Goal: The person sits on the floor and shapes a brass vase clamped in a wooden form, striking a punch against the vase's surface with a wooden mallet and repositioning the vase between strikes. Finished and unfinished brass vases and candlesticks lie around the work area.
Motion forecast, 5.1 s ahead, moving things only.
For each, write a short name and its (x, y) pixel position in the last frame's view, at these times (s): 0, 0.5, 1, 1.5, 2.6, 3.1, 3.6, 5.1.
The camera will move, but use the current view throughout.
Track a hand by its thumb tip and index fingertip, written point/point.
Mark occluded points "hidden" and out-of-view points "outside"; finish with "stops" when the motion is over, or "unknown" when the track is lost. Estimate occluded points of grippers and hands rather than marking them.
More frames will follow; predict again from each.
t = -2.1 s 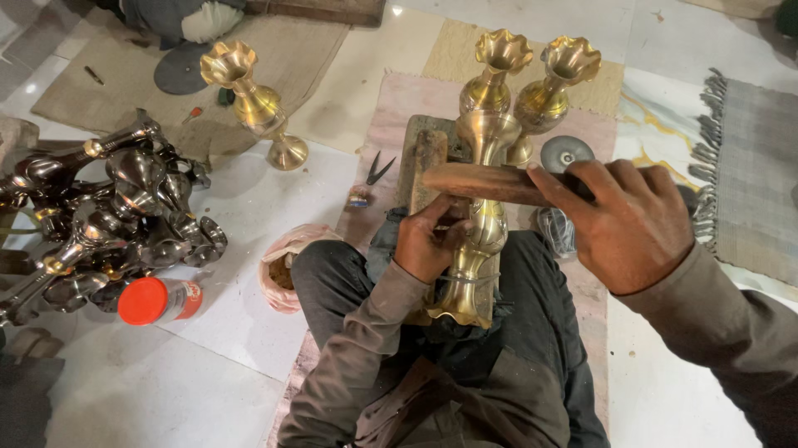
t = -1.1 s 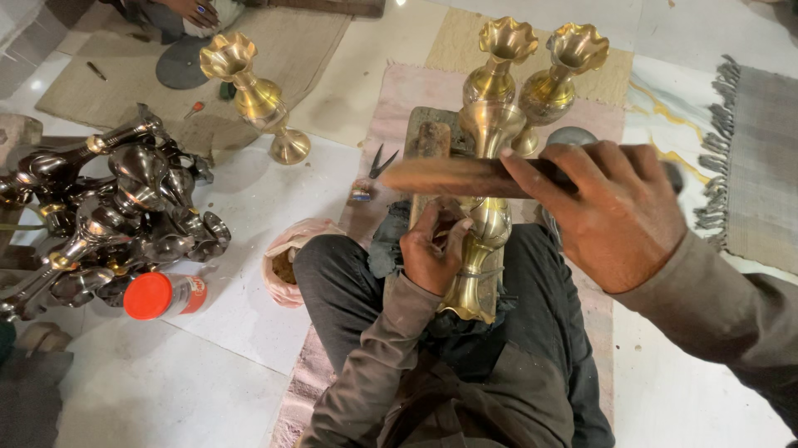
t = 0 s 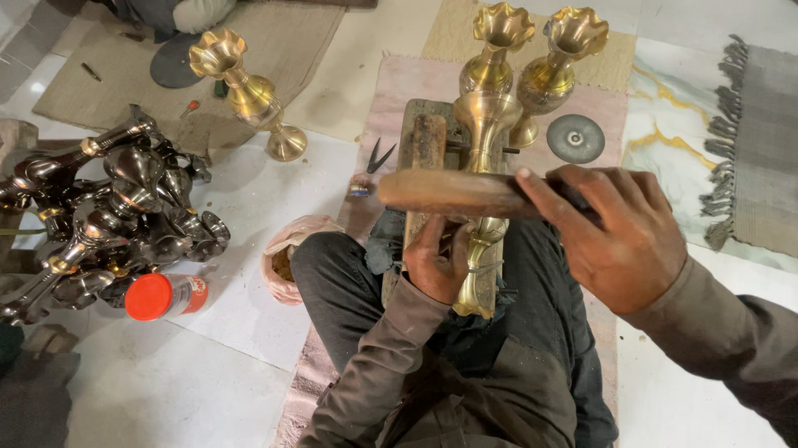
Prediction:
wooden mallet stick: (517, 195) (553, 205) (539, 222) (551, 237) (533, 240) (562, 209) (548, 224) (569, 260)
small metal punch: (446, 236) (447, 241) (426, 232) (405, 222) (466, 211) (478, 206) (477, 208) (496, 222)
left hand: (464, 228)/(459, 209) (463, 230)/(458, 213) (464, 235)/(460, 222) (417, 216)/(406, 197) (464, 227)/(477, 190) (475, 219)/(492, 184) (467, 223)/(485, 192) (481, 234)/(516, 209)
right hand: (566, 217)/(525, 177) (561, 217)/(522, 188) (576, 229)/(529, 205) (583, 265)/(566, 226) (555, 269)/(540, 225) (572, 251)/(580, 204) (574, 264)/(566, 214) (554, 298)/(586, 261)

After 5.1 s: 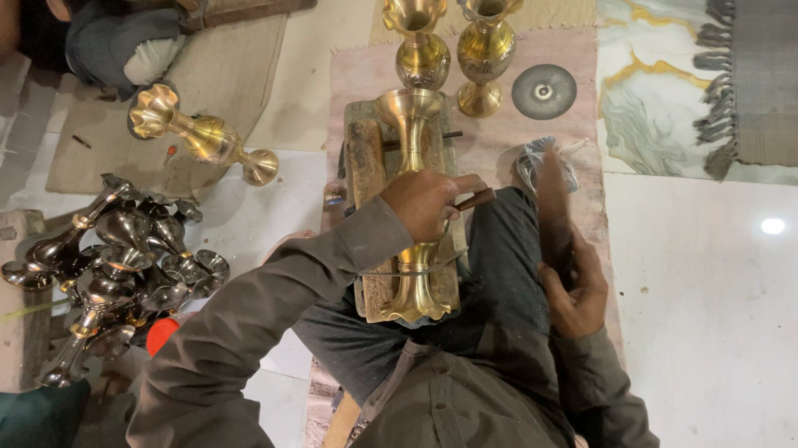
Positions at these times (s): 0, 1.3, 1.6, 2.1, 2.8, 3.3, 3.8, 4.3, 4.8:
wooden mallet stick: (555, 224) (548, 247) (571, 250) (550, 267) (538, 273) (533, 283) (504, 262) (515, 240) (539, 217)
small metal punch: (469, 203) (481, 213) (486, 214) (486, 220) (484, 228) (484, 234) (462, 205) (449, 207) (450, 204)
left hand: (457, 218)/(486, 186) (462, 221)/(504, 197) (463, 223)/(507, 202) (464, 222)/(505, 210) (464, 229)/(503, 224) (461, 230)/(491, 236) (450, 215)/(483, 192) (445, 218)/(465, 186) (431, 216)/(464, 181)
right hand: (546, 266)/(572, 222) (547, 289)/(565, 248) (538, 293)/(572, 255) (537, 301)/(560, 262) (527, 308)/(554, 270) (522, 313)/(545, 278) (506, 306)/(518, 265) (533, 276)/(529, 233) (549, 259)/(560, 215)

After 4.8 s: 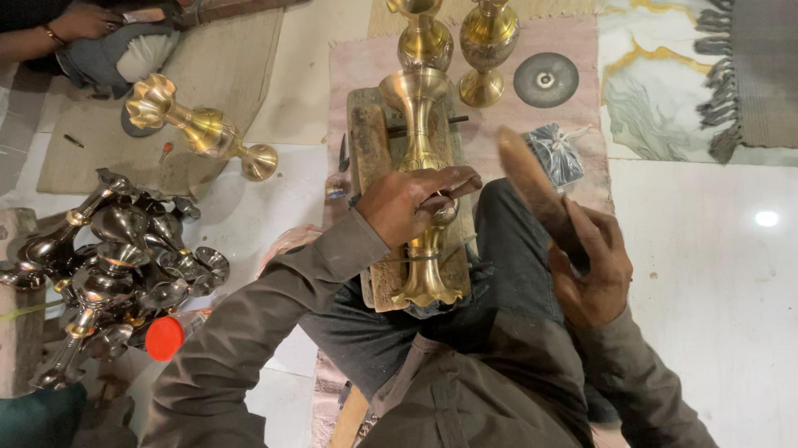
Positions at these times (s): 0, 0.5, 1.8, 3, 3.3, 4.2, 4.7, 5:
wooden mallet stick: (546, 203) (534, 194) (550, 228) (569, 260) (576, 268) (596, 271) (576, 248) (627, 294)
small metal punch: (455, 193) (459, 185) (479, 197) (481, 216) (482, 217) (478, 217) (359, 191) (310, 198)
left hand: (437, 206)/(470, 168) (450, 194)/(473, 160) (460, 210)/(498, 176) (454, 215)/(501, 204) (456, 215)/(502, 204) (459, 222)/(498, 203) (391, 172)/(396, 163) (322, 192)/(291, 175)
right hand: (557, 246)/(569, 199) (571, 247)/(560, 193) (555, 270)/(567, 226) (544, 283)/(573, 255) (545, 286)/(581, 260) (563, 287)/(612, 263) (571, 284)/(601, 242) (602, 302)/(626, 309)

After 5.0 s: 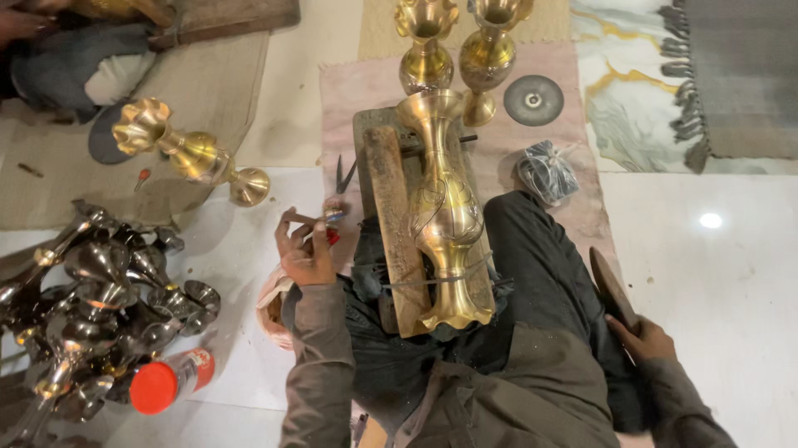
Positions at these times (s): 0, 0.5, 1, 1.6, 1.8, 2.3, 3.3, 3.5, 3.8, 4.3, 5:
wooden mallet stick: (617, 299) (635, 340) (686, 378) (662, 363) (645, 339) (600, 211) (526, 197) (522, 189) (518, 178) (515, 113) (506, 113)
small metal punch: (305, 221) (327, 209) (341, 210) (338, 210) (335, 212) (350, 210) (432, 170) (434, 168) (434, 164) (436, 161) (443, 157)
left hand: (319, 215)/(285, 199) (346, 206)/(314, 189) (359, 203)/(336, 186) (355, 205)/(328, 185) (353, 208)/(324, 189) (369, 211)/(354, 191) (439, 195)/(423, 156) (439, 193)/(424, 151) (442, 191)/(432, 149) (446, 183)/(435, 146) (445, 185)/(435, 142)
right hand: (596, 308)/(617, 314) (620, 343)/(603, 354) (641, 368)/(654, 398) (621, 366)/(614, 368) (617, 349)/(625, 362) (599, 256)/(605, 218) (565, 226)/(540, 184) (565, 210)/(534, 175) (569, 184)/(531, 155) (541, 134)/(506, 96) (538, 143)/(510, 99)

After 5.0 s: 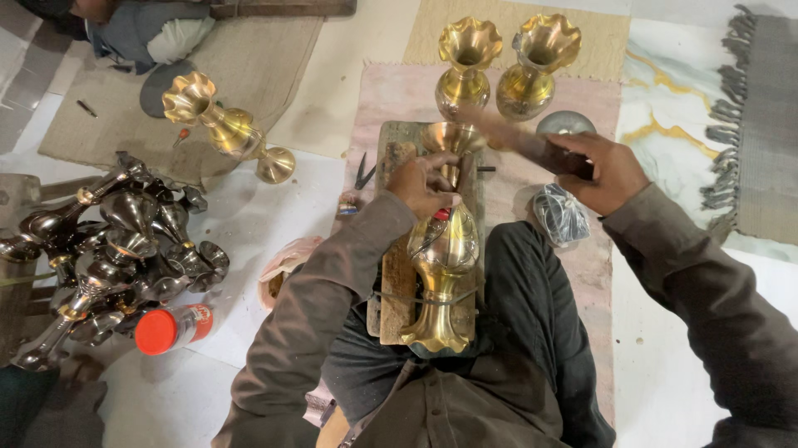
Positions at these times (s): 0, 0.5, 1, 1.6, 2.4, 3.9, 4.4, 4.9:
wooden mallet stick: (534, 146) (538, 146) (538, 178) (556, 187) (540, 146) (528, 151) (539, 187) (528, 167)
small metal punch: (464, 174) (466, 179) (474, 184) (479, 186) (461, 184) (440, 193) (441, 186) (447, 182)
left hand: (459, 202)/(460, 158) (467, 204)/(472, 154) (464, 210)/(475, 167) (467, 214)/(488, 170) (459, 210)/(460, 167) (445, 216)/(433, 183) (447, 212)/(429, 165) (446, 210)/(438, 159)
right hand: (559, 182)/(541, 133) (558, 189)/(553, 136) (571, 214)/(560, 168) (573, 226)/(580, 179) (576, 186)/(553, 142) (567, 163)/(521, 128) (566, 202)/(528, 169) (575, 194)/(534, 156)

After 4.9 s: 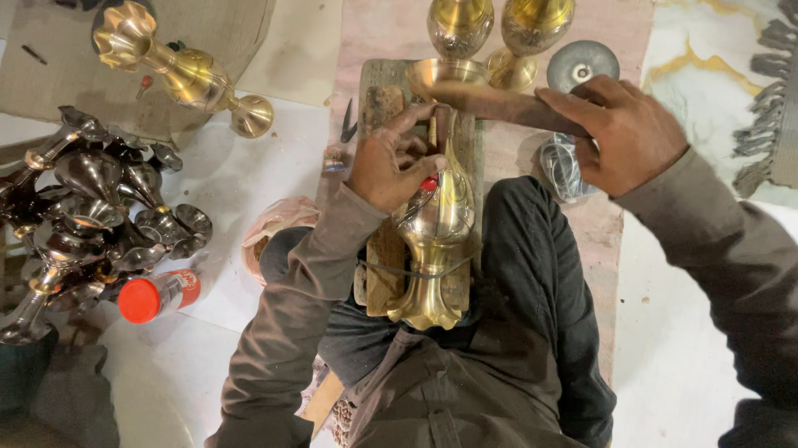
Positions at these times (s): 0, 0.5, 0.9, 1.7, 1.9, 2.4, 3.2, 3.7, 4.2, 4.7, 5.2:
wooden mallet stick: (536, 112) (532, 62) (520, 80) (522, 91) (522, 91) (527, 88) (579, 135) (580, 206) (612, 183) (589, 206) (557, 220)
small metal punch: (443, 132) (439, 132) (439, 129) (439, 131) (440, 133) (440, 135) (479, 140) (499, 167) (494, 158) (499, 174) (475, 134)
left hand: (442, 164)/(433, 105) (443, 163)/(434, 121) (444, 162)/(430, 110) (444, 162)/(426, 113) (445, 159)/(426, 107) (446, 163)/(430, 112) (466, 166)/(482, 117) (473, 185)/(512, 155) (476, 181)/(499, 143) (472, 188)/(508, 161) (468, 164)/(478, 106)
right hand: (589, 143)/(544, 98) (573, 96)/(543, 43) (568, 100)/(522, 59) (570, 100)/(525, 56) (575, 104)/(523, 63) (579, 103)/(538, 62) (609, 176)/(615, 119) (587, 247)/(606, 203) (596, 231)/(616, 184) (590, 242)/(619, 199) (574, 260)/(576, 214)

